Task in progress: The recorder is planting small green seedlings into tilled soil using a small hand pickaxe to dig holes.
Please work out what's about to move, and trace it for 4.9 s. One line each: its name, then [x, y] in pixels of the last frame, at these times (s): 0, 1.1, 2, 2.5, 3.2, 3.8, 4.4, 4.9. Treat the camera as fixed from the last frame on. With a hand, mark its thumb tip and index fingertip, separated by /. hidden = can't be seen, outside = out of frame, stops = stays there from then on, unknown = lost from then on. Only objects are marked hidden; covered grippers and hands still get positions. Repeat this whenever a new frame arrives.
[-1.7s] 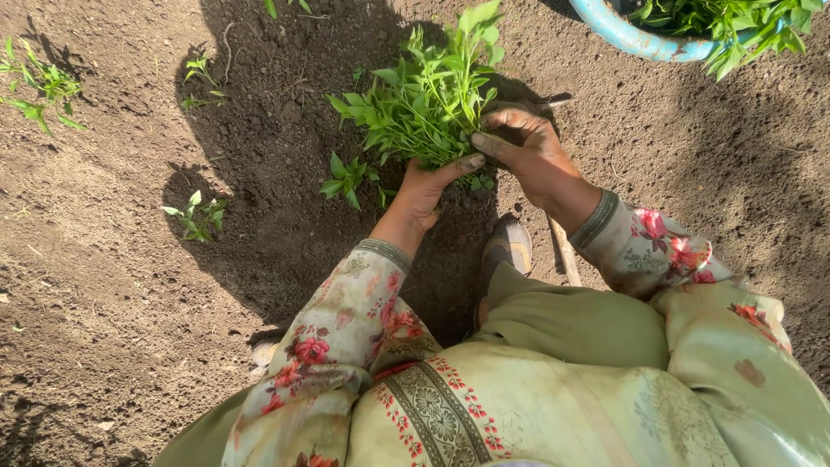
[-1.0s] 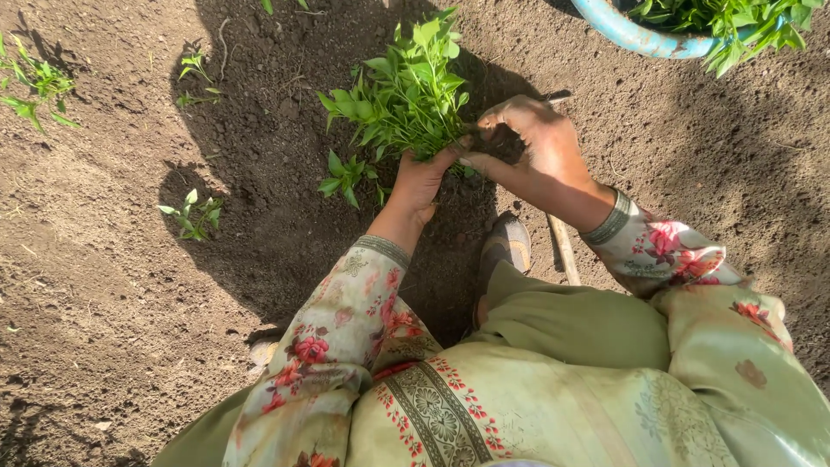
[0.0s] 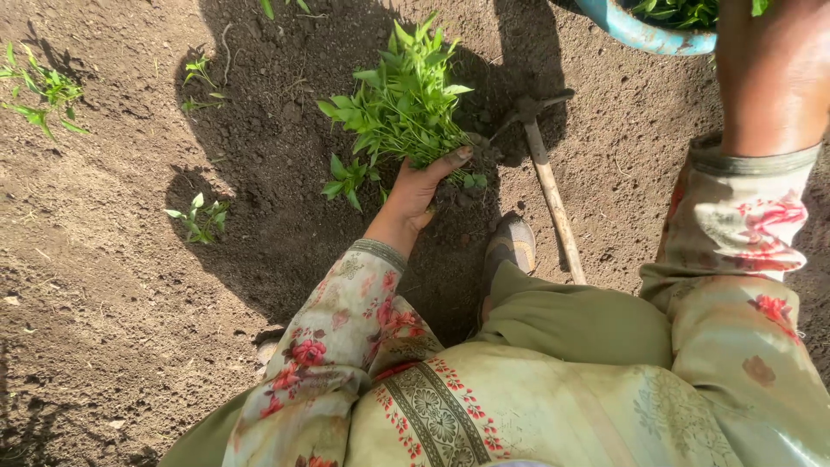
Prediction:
large bunch of green seedlings: [402, 104] [424, 94] [215, 157] [296, 222] [279, 210] stops
small clump of green seedlings: hidden hidden [328, 47] [279, 90] [292, 139] [166, 217] [416, 88] [418, 93]
left hand: [462, 156]/[451, 135] [474, 152]/[466, 137] [311, 149]/[296, 134] [338, 247]/[323, 244] [347, 180]/[307, 144] [231, 244]/[243, 242] [435, 137]/[447, 138] [438, 136]/[448, 133]
right hand: [748, 0]/outside [484, 147]/[485, 131] [342, 101]/[340, 101] [297, 125]/[300, 120] [314, 177]/[312, 163] [510, 105]/[507, 89] [483, 122]/[487, 118] [480, 146]/[472, 128]

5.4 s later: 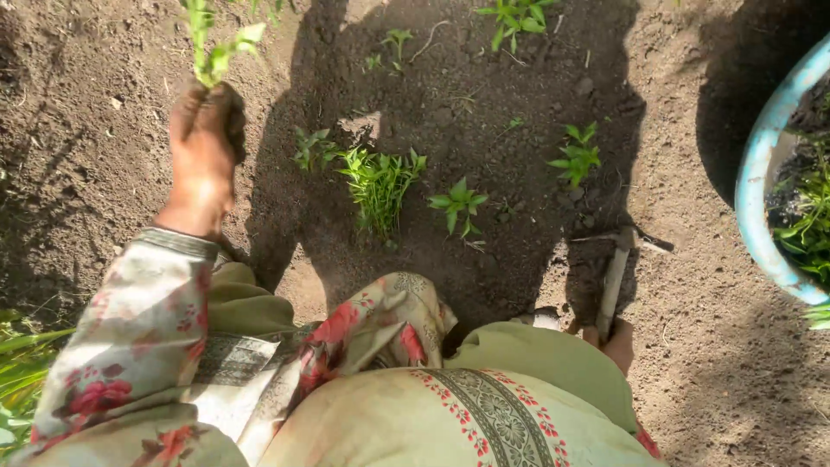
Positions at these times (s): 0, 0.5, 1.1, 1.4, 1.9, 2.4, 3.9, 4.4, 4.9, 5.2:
small wooden-handled pickaxe: [613, 279] [343, 49] [244, 95] [284, 109] [286, 101] [288, 116] outside outside outside outside
small clump of green seedlings: [214, 45] [46, 31] [140, 42] [131, 43] outside outside outside outside outside outside
left hand: [220, 89]/[234, 103] [96, 63]/[106, 62] [180, 78]/[190, 85] [172, 76]/[184, 80] outside/[18, 187] [61, 31]/[75, 32] outside outside outside outside
right hand: [592, 329]/[607, 322] [357, 140]/[370, 113] [241, 142]/[258, 125] [280, 158]/[295, 150] [297, 152]/[310, 142] [275, 159]/[291, 165] outside outside outside outside

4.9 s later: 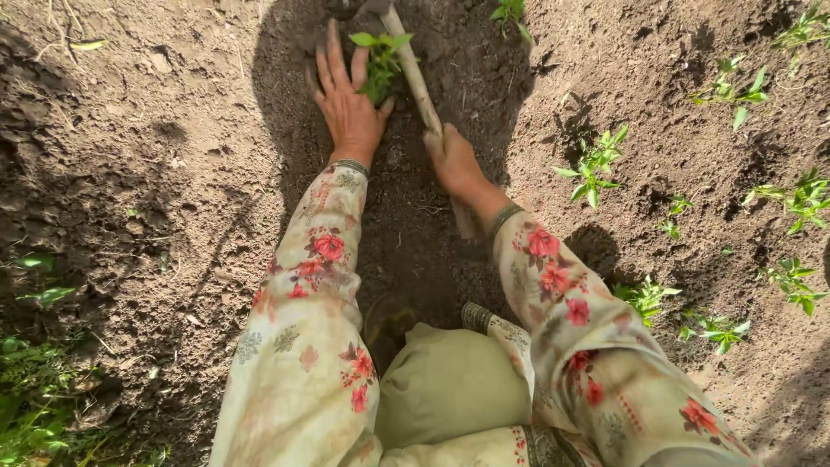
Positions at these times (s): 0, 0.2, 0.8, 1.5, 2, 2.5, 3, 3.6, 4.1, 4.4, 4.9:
small wooden-handled pickaxe: [415, 80] [478, 86] [469, 213] [462, 221] stops
small clump of green seedlings: hidden hidden hidden hidden hidden hidden hidden hidden [657, 326] [664, 321] [617, 259]
left hand: [390, 100]/[360, 45] [388, 105]/[345, 52] [415, 166]/[423, 141] [446, 150]/[463, 138] [475, 202]/[500, 190] [537, 249]/[552, 248] [541, 256]/[556, 253] [537, 261]/[554, 254] [543, 265]/[557, 259] [563, 298]/[576, 286] [571, 312]/[581, 297]
right hand: [429, 132]/[442, 131] [469, 150]/[471, 158] [488, 271]/[494, 267] [511, 295]/[519, 286] [631, 361]/[633, 359] [613, 357]/[616, 357] [632, 344]/[636, 345] [625, 347]/[624, 344] [648, 351]/[644, 347] [656, 352]/[648, 347] [598, 298]/[598, 293]

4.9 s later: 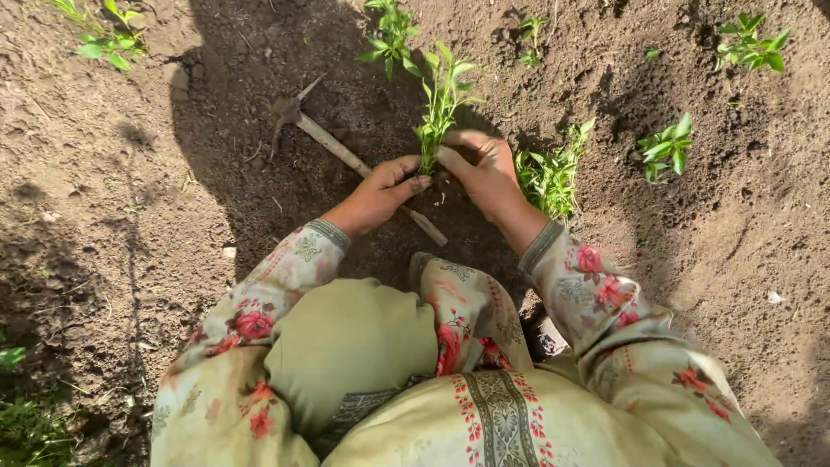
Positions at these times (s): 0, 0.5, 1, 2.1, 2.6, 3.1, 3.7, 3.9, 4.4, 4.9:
small wooden-handled pickaxe: [348, 156] [348, 156] [348, 156] [120, 9] [200, 175] [208, 181] [204, 177] [87, 112] [152, 169] [363, 205]
small clump of green seedlings: [441, 104] [408, 102] [314, 107] [51, 252] [61, 244] [116, 169] [91, 183] [111, 205] [85, 202] [85, 202]
left hand: [429, 185]/[442, 166] [395, 169]/[405, 158] [354, 177]/[361, 161] [141, 252]/[143, 261] [127, 212]/[106, 217] [173, 183]/[158, 184] [155, 182]/[156, 186] [169, 194]/[140, 187] [200, 192]/[158, 199] [298, 232]/[271, 204]
right hand: [440, 155]/[441, 151] [428, 144]/[433, 137] [354, 164]/[352, 152] [88, 141]/[83, 119] [275, 187]/[271, 168] [290, 207]/[290, 192] [295, 210]/[303, 198] [186, 162]/[196, 151] [251, 203]/[265, 194] [440, 231]/[452, 225]

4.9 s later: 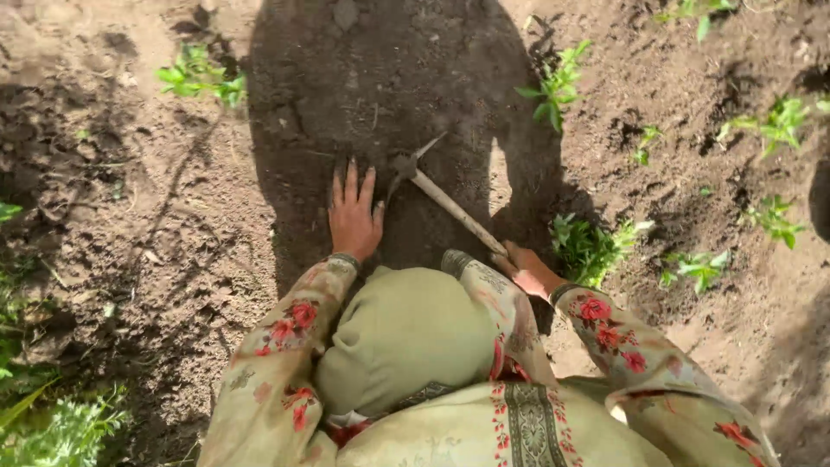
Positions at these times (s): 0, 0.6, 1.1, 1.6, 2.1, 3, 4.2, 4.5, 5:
small wooden-handled pickaxe: [451, 208] [510, 256] [510, 256] [510, 256] [462, 232] [433, 125] [438, 158] [451, 150] [455, 166]
small clump of green seedlings: hidden [626, 234] [628, 248] [553, 163] [295, 115] [299, 86] [383, 73] [407, 80] [405, 74]
left hand: [379, 205]/[372, 170] [436, 158]/[442, 137] [453, 176]/[461, 158] [519, 219]/[528, 203] [341, 151]/[349, 153] [355, 119]/[353, 111] [390, 113]/[385, 105] [394, 121]/[393, 108] [403, 122]/[396, 107]
right hand: [495, 256]/[503, 254] [602, 298]/[607, 293] [604, 289]/[607, 285] [539, 227]/[548, 222] [477, 273]/[488, 254] [465, 162]/[470, 154] [449, 200]/[461, 197] [461, 193]/[471, 188] [464, 210]/[471, 209]

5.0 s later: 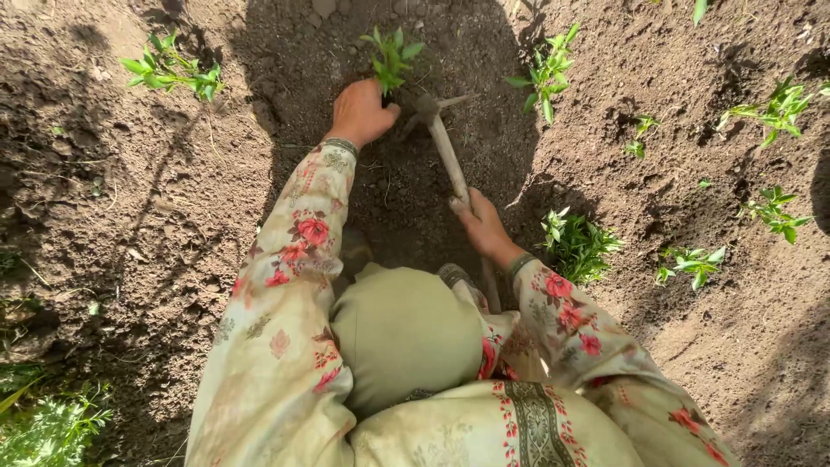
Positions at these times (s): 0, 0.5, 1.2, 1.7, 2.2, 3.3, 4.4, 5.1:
small wooden-handled pickaxe: [447, 156] [422, 114] [503, 275] stops
small clump of green seedlings: [392, 58] [404, 83] stops
left hand: [392, 110]/[385, 94] [398, 130]/[388, 74] [422, 220]/[442, 197] [575, 285]/[569, 271] [571, 297]/[566, 272] [542, 290]/[542, 279] stops
right hand: [457, 201]/[464, 200] [423, 145]/[428, 149] [535, 305]/[537, 299] [601, 294]/[605, 288] [609, 278]/[614, 273] [592, 298]/[599, 291] [614, 340]/[609, 333] [598, 304]/[598, 298]

